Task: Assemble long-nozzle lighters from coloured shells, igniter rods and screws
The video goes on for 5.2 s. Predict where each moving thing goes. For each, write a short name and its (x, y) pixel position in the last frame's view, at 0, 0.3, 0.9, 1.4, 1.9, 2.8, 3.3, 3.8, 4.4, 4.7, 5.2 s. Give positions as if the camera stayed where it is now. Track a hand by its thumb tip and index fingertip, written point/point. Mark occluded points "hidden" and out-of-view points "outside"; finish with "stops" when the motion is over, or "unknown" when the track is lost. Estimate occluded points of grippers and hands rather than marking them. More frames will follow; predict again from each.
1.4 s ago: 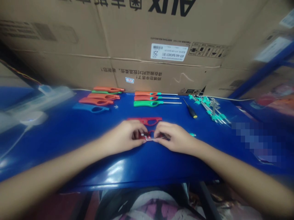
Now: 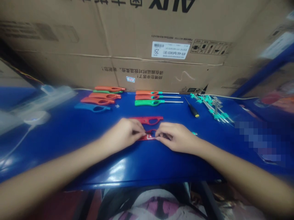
red lighter shell half with metal nozzle: (147, 136) (148, 135) (150, 136) (151, 135) stops
left hand: (145, 133)/(147, 137) (144, 142)/(145, 138) (144, 140)/(153, 133) (144, 138)/(151, 138) (143, 138)/(151, 139) (148, 139)/(152, 140) (149, 139)/(153, 140) (148, 139)/(153, 140) (149, 138)/(154, 139) stops
right hand: (158, 138)/(158, 139) (158, 138)/(156, 137) (158, 134)/(158, 138) (163, 138)/(161, 141) (163, 138)/(162, 139) (162, 139)/(163, 138) (162, 137)/(160, 137) stops

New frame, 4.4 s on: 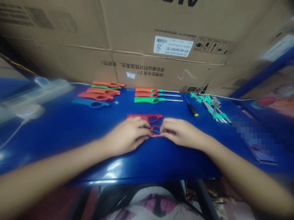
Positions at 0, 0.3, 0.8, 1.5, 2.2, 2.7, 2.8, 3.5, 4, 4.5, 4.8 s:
small teal plastic trigger: hidden hidden hidden hidden hidden (195, 97) (193, 99) (181, 110) (187, 105) (193, 103) (185, 108)
left hand: (148, 136)/(154, 137) (148, 136)/(154, 136) (149, 136)/(156, 136) (148, 134)/(152, 133) (148, 132)/(146, 133) (147, 133)/(151, 128) stops
right hand: (162, 134)/(162, 135) (161, 134)/(162, 135) (160, 135)/(160, 135) (168, 123)/(165, 123) (200, 106)/(197, 102) (193, 101)/(191, 96) (191, 100)/(186, 97) (176, 107)/(181, 107) (186, 104)/(188, 104) (189, 104)/(193, 105) (185, 104)/(194, 105)

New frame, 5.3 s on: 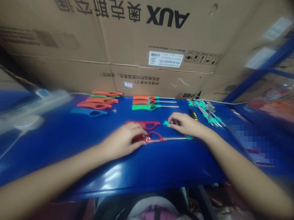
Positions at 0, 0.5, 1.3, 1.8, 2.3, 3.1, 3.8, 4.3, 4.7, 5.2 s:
small teal plastic trigger: (166, 123) (153, 138) (151, 139) stops
right hand: (168, 126)/(170, 124) (159, 140)/(158, 141) (158, 141)/(158, 143) (159, 141)/(157, 142) (159, 142)/(157, 143) (158, 143)/(159, 145) (157, 145)/(156, 146) (157, 143)/(152, 136) (154, 145)/(152, 135) (154, 142)/(154, 135)

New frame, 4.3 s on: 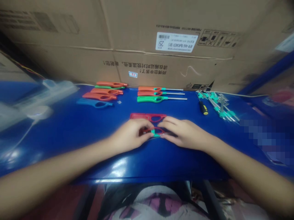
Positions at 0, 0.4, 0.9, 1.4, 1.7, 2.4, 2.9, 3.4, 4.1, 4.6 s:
red lighter shell half with metal nozzle: (148, 132) (149, 131) (150, 133) (150, 133) (150, 133) (152, 129) stops
small teal plastic trigger: (154, 133) (155, 132) (155, 132) (155, 131) (156, 131) (159, 128) stops
left hand: (152, 134)/(153, 132) (154, 133)/(154, 130) (151, 131)/(157, 126) (150, 130)/(158, 126) (150, 130)/(158, 127) (150, 132)/(158, 126) (151, 133)/(157, 133) (149, 133)/(159, 134) (147, 132)/(159, 131) (143, 134)/(155, 132)
right hand: (163, 136)/(158, 128) (159, 138)/(158, 127) (160, 134)/(160, 127) (161, 133)/(160, 127) (161, 133)/(161, 127) (165, 131)/(161, 125) (165, 131)/(164, 132) (169, 131)/(163, 126) (180, 106)/(178, 109) (207, 102)/(204, 96)

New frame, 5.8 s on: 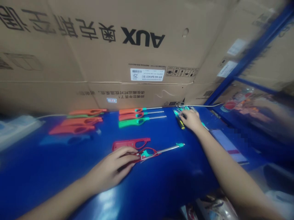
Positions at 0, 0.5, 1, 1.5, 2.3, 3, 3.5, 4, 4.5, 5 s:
red lighter shell half with metal nozzle: (139, 156) (139, 156) (133, 159) (138, 156) (139, 153) (139, 151) (137, 152) (137, 153) (140, 152) (140, 153)
clear lighter gas tank: hidden hidden (131, 155) (124, 155) (131, 152) (130, 153) (130, 153) (131, 151) (132, 153) (133, 153)
left hand: (130, 162)/(141, 158) (131, 162)/(142, 158) (142, 155)/(146, 147) (134, 151)/(133, 159) (133, 152)/(138, 146) (135, 154)/(138, 149) (132, 153)/(137, 148) (133, 154)/(136, 146) (135, 155)/(139, 148) (135, 156)/(139, 150)
right hand: (181, 115)/(179, 116) (181, 114)/(181, 113) (137, 162)/(139, 156) (151, 150)/(146, 150) (146, 148)/(148, 148) (144, 149)/(144, 150) (144, 149)/(143, 152) (144, 148)/(144, 151) (144, 149)/(144, 152) (145, 150)/(146, 153)

